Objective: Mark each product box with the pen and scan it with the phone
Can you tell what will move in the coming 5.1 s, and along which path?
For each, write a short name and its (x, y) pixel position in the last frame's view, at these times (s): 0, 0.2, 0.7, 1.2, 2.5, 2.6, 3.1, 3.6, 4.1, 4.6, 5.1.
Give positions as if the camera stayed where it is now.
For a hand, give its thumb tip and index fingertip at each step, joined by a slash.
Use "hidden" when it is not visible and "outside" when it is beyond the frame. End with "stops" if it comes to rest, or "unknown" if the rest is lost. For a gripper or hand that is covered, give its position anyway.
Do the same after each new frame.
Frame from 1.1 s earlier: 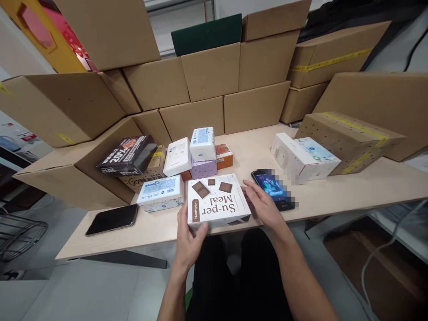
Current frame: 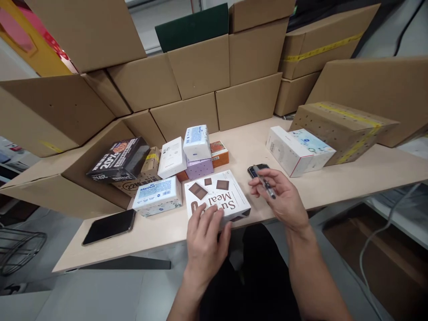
black pen: (265, 184) (259, 174) (243, 174) (236, 176) (244, 197) (242, 183) stops
rugged black phone: (262, 175) (262, 175) (262, 175) (262, 175) (262, 175) (267, 180) (270, 183) (229, 193) stops
left hand: (223, 222)/(223, 209) (239, 215)/(233, 200) (237, 212)/(231, 198) (238, 212)/(231, 199) (227, 208)/(229, 197) (227, 208)/(229, 197) (222, 205)/(222, 196) (214, 204)/(213, 188) (215, 203)/(212, 186) (214, 203)/(212, 186) (214, 204)/(207, 186)
right hand: (258, 183)/(258, 175) (250, 170)/(247, 173) (227, 180)/(228, 184) (225, 181)/(225, 187) (254, 191)/(245, 179) (260, 193)/(264, 176) (268, 196)/(283, 179) (227, 212)/(241, 191) (227, 213)/(244, 191) stops

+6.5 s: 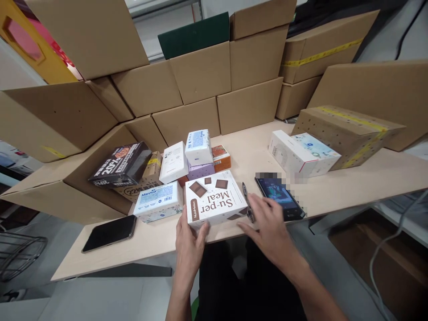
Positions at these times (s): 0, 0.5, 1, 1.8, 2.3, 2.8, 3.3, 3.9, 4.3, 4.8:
white Super Meal box: hidden (221, 194) (264, 142) (268, 145) stops
white and blue tissue pack: (199, 146) (199, 146) (199, 146) (198, 144) (213, 205) (209, 202) (212, 197) (213, 198) (216, 198) (216, 195)
right hand: (240, 223)/(249, 196) (251, 208)/(249, 187) (267, 144)/(279, 131) (190, 153)/(199, 143) (233, 210)/(223, 193) (233, 202)/(233, 186) (238, 204)/(234, 193) (236, 207)/(236, 188) (237, 198)/(240, 182) (231, 210)/(227, 195)

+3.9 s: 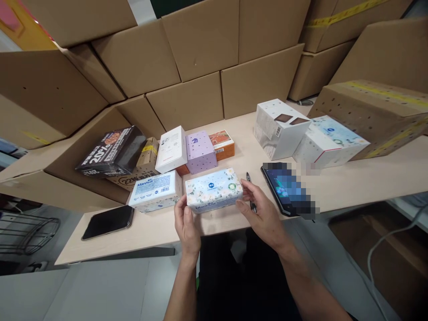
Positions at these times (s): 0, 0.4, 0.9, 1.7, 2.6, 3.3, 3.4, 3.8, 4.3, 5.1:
black pen: (251, 192) (251, 192) (251, 192) (251, 192) (285, 209) (283, 276) (283, 276) (283, 276) (306, 261) (242, 195)
white and blue tissue pack: (213, 190) (216, 191) (216, 188) (216, 213) (213, 215) (214, 220) (214, 220) (213, 220) (215, 218) (208, 180)
left hand: (186, 207)/(185, 196) (179, 212)/(188, 204) (182, 212)/(197, 203) (228, 232)/(200, 208) (229, 228)/(186, 199) (231, 229)/(192, 203) (232, 230)/(192, 202) (230, 229)/(192, 201) (229, 230)/(189, 198) (216, 188)/(184, 166)
right hand: (238, 201)/(239, 180) (240, 192)/(244, 173) (233, 204)/(228, 187) (238, 201)/(221, 194) (271, 203)/(268, 193) (236, 228)/(235, 223) (237, 226)/(235, 222) (237, 224)/(233, 223) (257, 215)/(255, 208) (252, 191)/(247, 176)

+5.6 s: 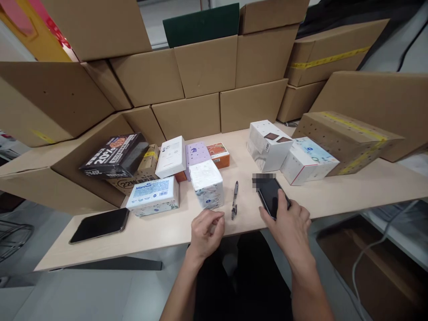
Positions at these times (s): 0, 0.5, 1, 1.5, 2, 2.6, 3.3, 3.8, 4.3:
rugged black phone: (272, 196) (253, 202) (232, 203) (219, 196) (213, 191) (243, 185) (272, 199) stops
white and blue tissue pack: (206, 184) (206, 184) (206, 184) (206, 184) (206, 184) (206, 184) (207, 186) (233, 182) (240, 155)
left hand: (221, 220)/(225, 216) (229, 218)/(223, 193) (218, 214)/(207, 187) (211, 209)/(197, 183) (208, 208)/(193, 181) (203, 205)/(189, 184) (213, 199)/(187, 168) (218, 195)/(200, 174) (215, 208)/(207, 191)
right hand: (264, 207)/(282, 192) (249, 218)/(274, 192) (230, 218)/(257, 191) (220, 213)/(242, 183) (215, 210)/(235, 180) (236, 201)/(262, 175) (270, 210)/(283, 190) (241, 205)/(244, 184) (240, 151)/(244, 145)

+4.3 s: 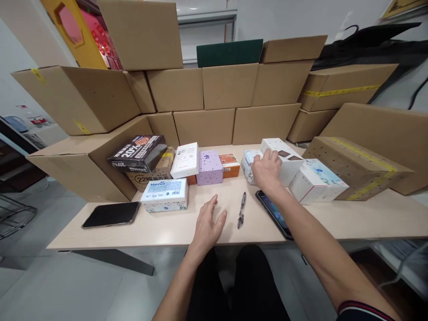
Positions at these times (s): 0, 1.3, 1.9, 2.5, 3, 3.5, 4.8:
small orange box with colorful label: (229, 166) (216, 203) (225, 196) (239, 192) (236, 194) (235, 194) (226, 196)
left hand: (224, 213)/(217, 195) (204, 205)/(206, 198) (206, 204)/(208, 196) (213, 212)/(208, 198) (207, 207)/(203, 199) (218, 213)/(203, 192) (220, 213)/(205, 202)
right hand: (252, 163)/(256, 158) (218, 219)/(215, 190) (228, 210)/(228, 200) (234, 211)/(233, 201) (236, 210)/(238, 206) (228, 217)/(237, 194) (230, 216)/(227, 200)

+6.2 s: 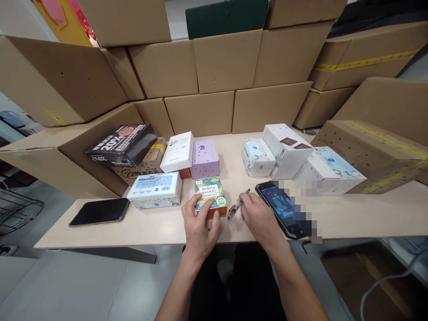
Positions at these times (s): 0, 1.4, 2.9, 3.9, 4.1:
black pen: (238, 204) (244, 184) (236, 205) (237, 208) hidden
rugged black phone: (284, 210) (284, 210) (284, 210) (266, 206) (236, 201)
left hand: (215, 212)/(214, 200) (222, 213)/(224, 201) (222, 213)/(224, 201) (220, 215)/(218, 200) (217, 213)/(212, 196)
right hand: (244, 203)/(240, 204) (226, 184)/(226, 189) (243, 199)/(231, 189) (261, 218)/(280, 196) (232, 218)/(251, 193)

